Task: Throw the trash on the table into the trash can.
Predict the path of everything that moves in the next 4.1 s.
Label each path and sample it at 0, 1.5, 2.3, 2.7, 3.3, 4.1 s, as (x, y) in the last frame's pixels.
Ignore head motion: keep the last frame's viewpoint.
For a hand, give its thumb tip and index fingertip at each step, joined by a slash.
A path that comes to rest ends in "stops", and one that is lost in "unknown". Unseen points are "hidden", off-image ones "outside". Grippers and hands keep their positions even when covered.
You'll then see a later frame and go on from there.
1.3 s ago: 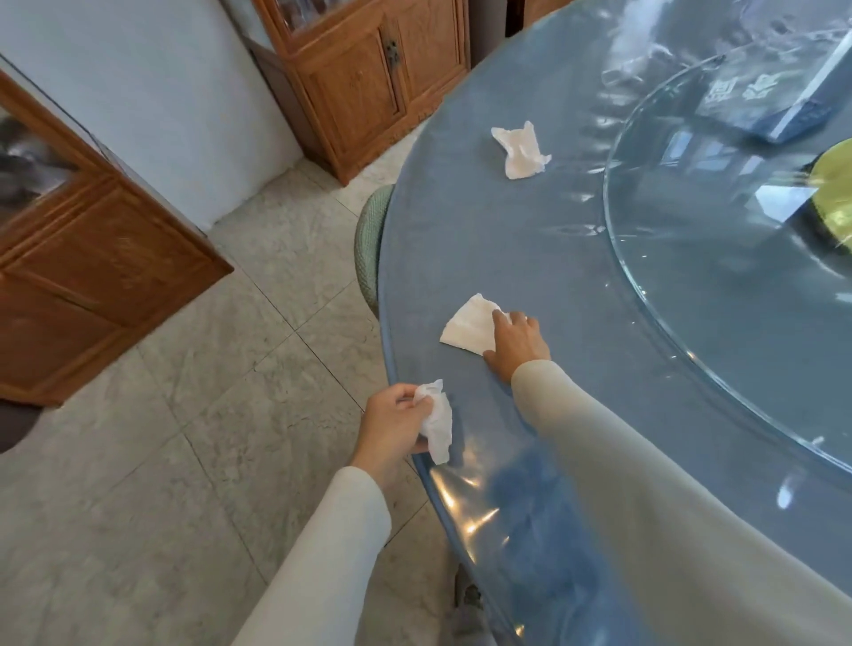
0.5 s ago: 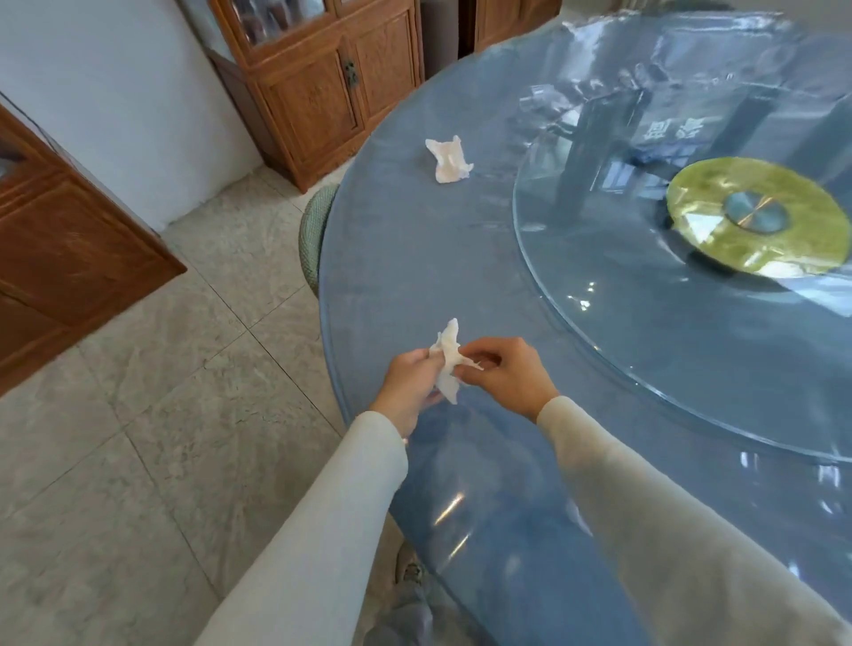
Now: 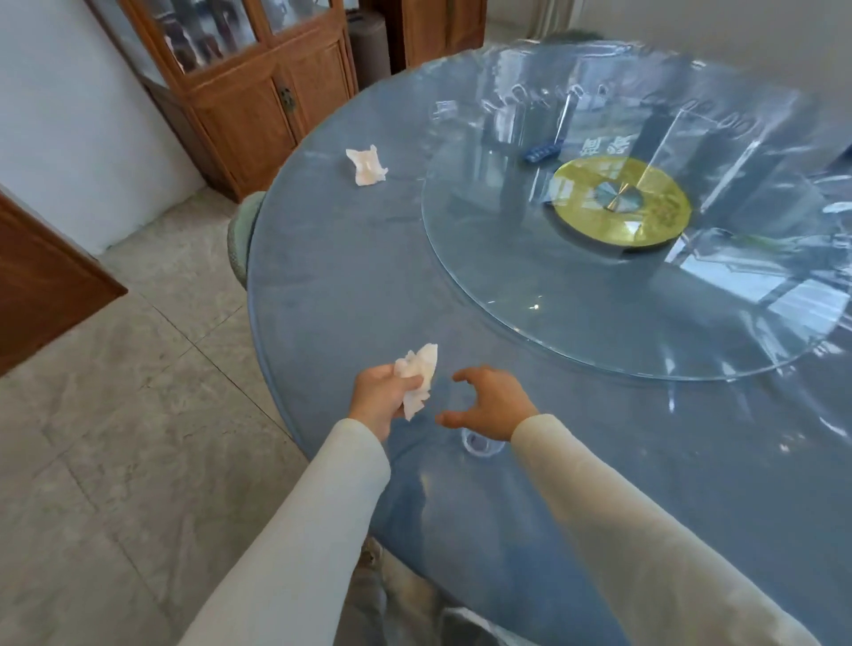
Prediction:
crumpled white tissue: (414, 382) (137, 197) (234, 90) (285, 89) (329, 106) (352, 102)
crumpled white tissue: (366, 165) (366, 165) (366, 165) (366, 165) (366, 159) (363, 112)
clear plastic cup: (482, 441) (222, 186) (295, 120) (322, 140) stops
left hand: (422, 384)/(423, 374) (139, 191)/(143, 191) (237, 87)/(241, 87) (281, 89)/(286, 96) (328, 109)/(330, 105) (355, 100)/(357, 103)
right hand: (437, 423)/(454, 379) (202, 202)/(235, 174) (274, 118)/(305, 115) (303, 132)/(328, 134) (354, 147)/(382, 152) (354, 99)/(359, 99)

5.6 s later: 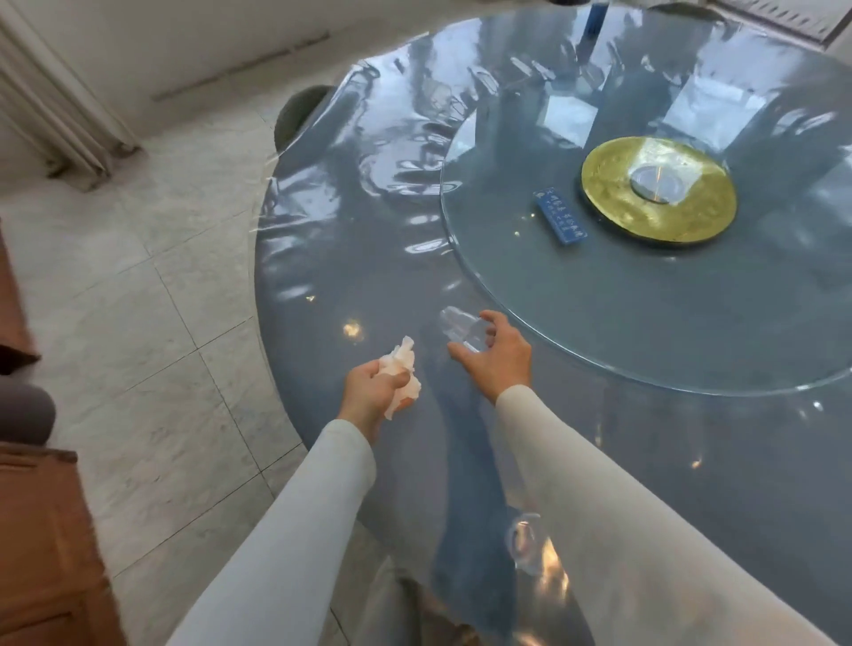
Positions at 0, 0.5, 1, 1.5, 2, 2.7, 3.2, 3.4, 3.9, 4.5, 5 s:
crumpled white tissue: (399, 376) (464, 496) (449, 519) (379, 441) (195, 297) (237, 133) (320, 101) (345, 96) (368, 97) (379, 82) (377, 95)
clear plastic cup: (528, 539) (528, 539) (527, 541) (449, 431) (283, 248) (318, 122) (366, 134) (368, 137) stops
clear plastic cup: (462, 328) (568, 505) (533, 546) hidden hidden hidden hidden hidden hidden hidden hidden
clear plastic cup: hidden hidden hidden hidden hidden (436, 93) (436, 93) (436, 93) (436, 93) (436, 93) (424, 81)
left hand: (409, 380)/(411, 370) (476, 496)/(478, 489) (460, 522)/(461, 511) (389, 447)/(389, 432) (197, 297)/(197, 291) (240, 134)/(243, 135) (319, 108)/(324, 104) (343, 100)/(349, 101) (364, 99)/(372, 101) (378, 85)/(385, 85) (378, 96)/(383, 100)
right hand: (451, 347)/(479, 317) (554, 550)/(564, 469) (533, 577)/(540, 530) (444, 466)/(461, 427) (250, 253)/(295, 227) (296, 121)/(329, 120) (350, 134)/(377, 135) (351, 136)/(377, 142) (367, 104)/(422, 128) (418, 99)/(459, 90) (409, 69)/(440, 83)

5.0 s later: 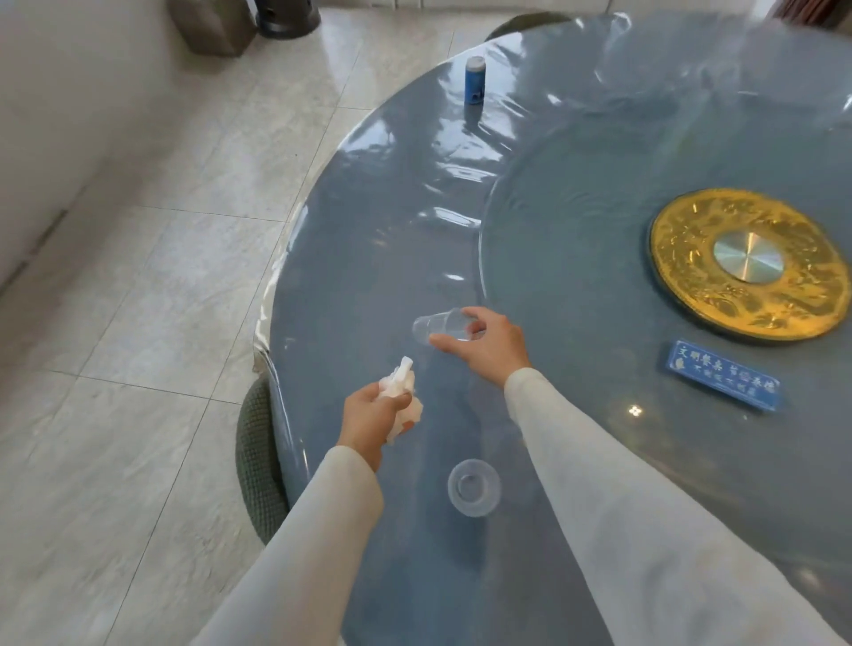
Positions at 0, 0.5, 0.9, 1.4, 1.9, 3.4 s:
crumpled white tissue: (401, 396) (405, 454) (409, 486) (371, 472) (106, 395) (197, 191)
clear plastic cup: (474, 487) (474, 487) (470, 492) (453, 472) (194, 355) (248, 202)
clear plastic cup: (442, 328) (474, 448) (469, 494) hidden hidden hidden
left hand: (408, 401)/(410, 393) (414, 460)/(417, 450) (413, 495)/(420, 483) (377, 484)/(383, 468) (113, 396)/(112, 390) (198, 196)/(196, 195)
right hand: (432, 340)/(460, 313) (452, 475)/(486, 412) (455, 528)/(478, 481) (448, 509)/(470, 469) (138, 380)/(210, 331) (224, 190)/(256, 193)

